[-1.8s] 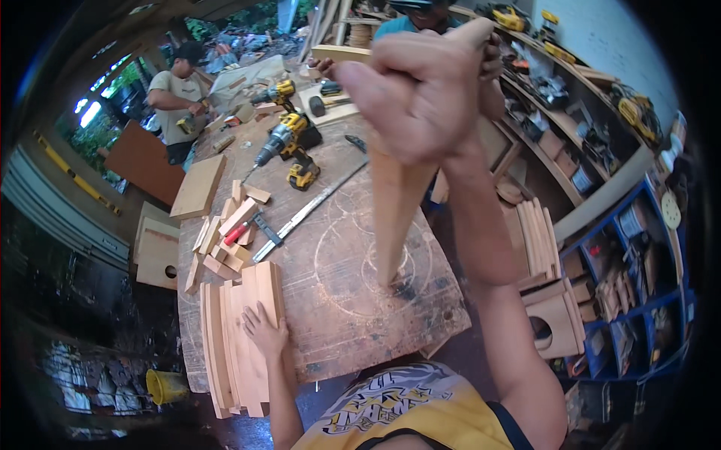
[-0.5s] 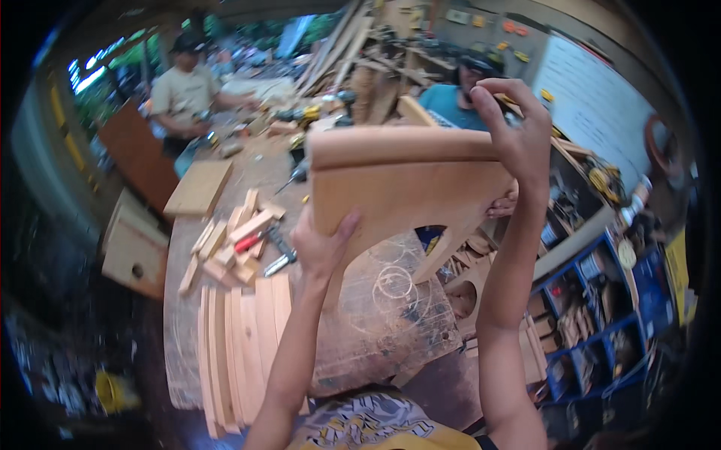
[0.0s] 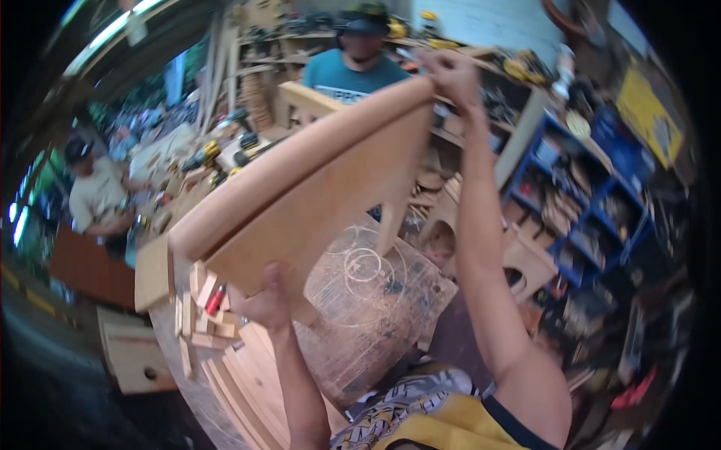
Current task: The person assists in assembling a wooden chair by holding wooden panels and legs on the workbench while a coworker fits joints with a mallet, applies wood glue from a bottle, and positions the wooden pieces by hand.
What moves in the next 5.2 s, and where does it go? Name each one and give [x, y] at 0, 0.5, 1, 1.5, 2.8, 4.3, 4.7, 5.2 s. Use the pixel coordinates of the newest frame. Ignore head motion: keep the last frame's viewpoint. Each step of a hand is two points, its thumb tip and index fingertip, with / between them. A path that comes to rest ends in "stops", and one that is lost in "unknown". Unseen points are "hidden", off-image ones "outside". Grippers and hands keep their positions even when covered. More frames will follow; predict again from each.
wooden chair side panel with attached crossbar: [315, 200] [319, 178] [309, 202] [424, 144] [414, 227] [399, 316] [413, 301] [415, 267]
left hand: [280, 258]/[255, 252] [97, 293]/[89, 292] [197, 109]/[168, 114] [352, 113]/[329, 145] [360, 156]/[327, 180] [396, 259]/[338, 284] [506, 136]/[444, 170] [502, 108]/[469, 147]
right hand: [420, 49]/[422, 64] [438, 113]/[432, 107] [385, 84]/[363, 92] [435, 110]/[424, 81] [425, 271]/[416, 257] [426, 301]/[407, 294] [420, 306]/[401, 301] [415, 298]/[403, 289]

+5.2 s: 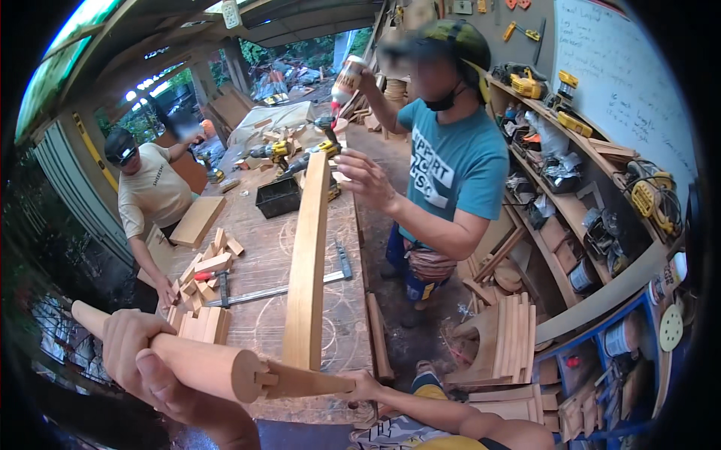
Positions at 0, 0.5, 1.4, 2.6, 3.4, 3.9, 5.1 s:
wooden chair side panel with attached crossbar: [259, 377] [242, 397] [205, 422] [245, 421] [252, 416] [262, 416] [200, 428]
left hand: [139, 347]/[166, 344] [139, 390]/[156, 350] outside/[145, 411] [148, 447]/[166, 400] [140, 448]/[169, 396] outside/[177, 416] outside
right hand: [337, 391]/[335, 376] [344, 396]/[334, 380] [342, 402]/[330, 385] [322, 174]/[303, 163] [326, 175]/[309, 173] [341, 363]/[332, 351] [341, 400]/[331, 383]

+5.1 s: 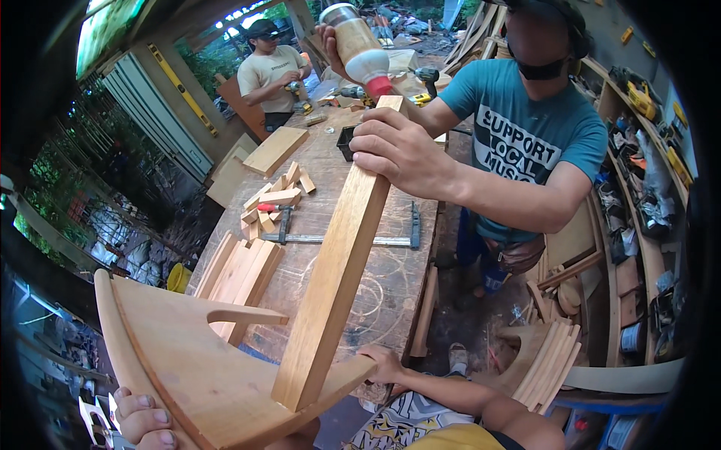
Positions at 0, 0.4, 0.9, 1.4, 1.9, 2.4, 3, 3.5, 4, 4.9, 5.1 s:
wooden chair side panel with attached crossbar: [208, 371] [209, 371] [217, 372] [231, 374] [219, 354] [227, 334] [218, 320] [235, 328] [233, 338] stops
left hand: outside/[173, 439] outside/[180, 448] outside outside/[187, 441] outside/[203, 425] [218, 449]/[213, 404] outside/[216, 402] [220, 443]/[230, 410] [231, 432]/[218, 406] [231, 425]/[227, 406] [235, 426]/[228, 408]
right hand: [363, 369]/[359, 351] [364, 370]/[361, 351] [366, 370]/[362, 351] [368, 366]/[364, 349] [368, 366]/[363, 349] [370, 368]/[367, 349] [374, 370]/[373, 351] stops

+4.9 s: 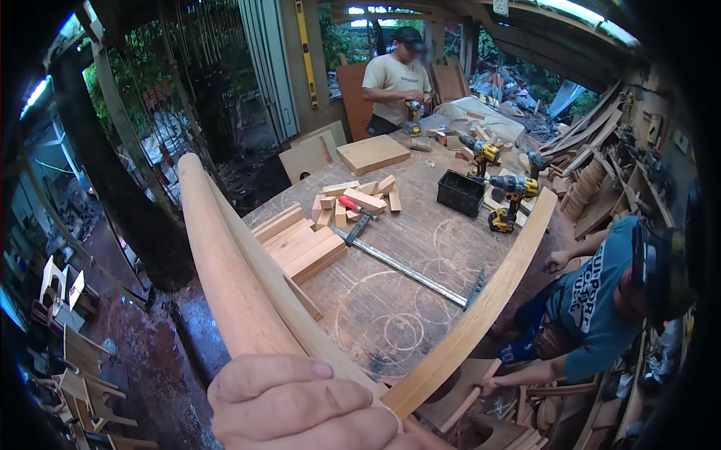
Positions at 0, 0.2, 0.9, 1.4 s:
left hand: outside/[410, 430] outside/[390, 431] outside/[410, 428] [377, 448]/[377, 427]

